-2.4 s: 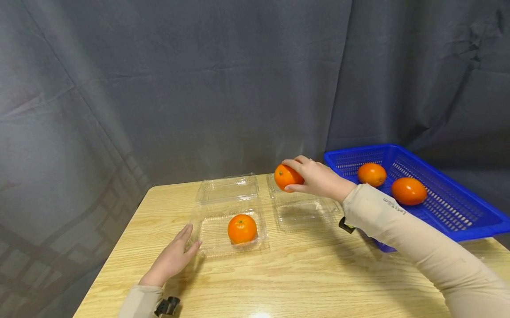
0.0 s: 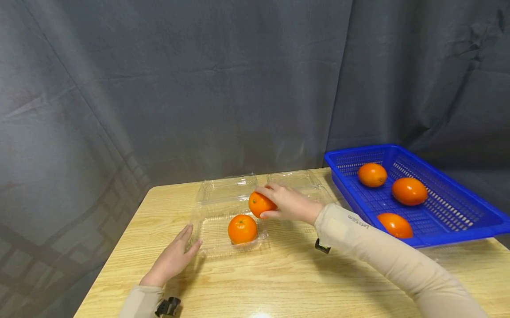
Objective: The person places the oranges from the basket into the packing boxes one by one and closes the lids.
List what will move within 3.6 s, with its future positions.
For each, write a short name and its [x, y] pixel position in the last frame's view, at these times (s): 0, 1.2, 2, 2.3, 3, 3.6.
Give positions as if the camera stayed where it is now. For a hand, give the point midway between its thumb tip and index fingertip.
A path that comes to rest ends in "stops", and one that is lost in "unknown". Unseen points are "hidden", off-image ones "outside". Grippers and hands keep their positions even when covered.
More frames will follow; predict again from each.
round orange: [261, 203] [254, 202] [249, 203] [247, 205] [240, 213] [239, 213]
round orange with pale stem mark: [242, 230] [242, 230] [241, 231] [235, 231] [220, 232] [220, 232]
right hand: [259, 205] [252, 203] [246, 203] [245, 205] [248, 211] [257, 205]

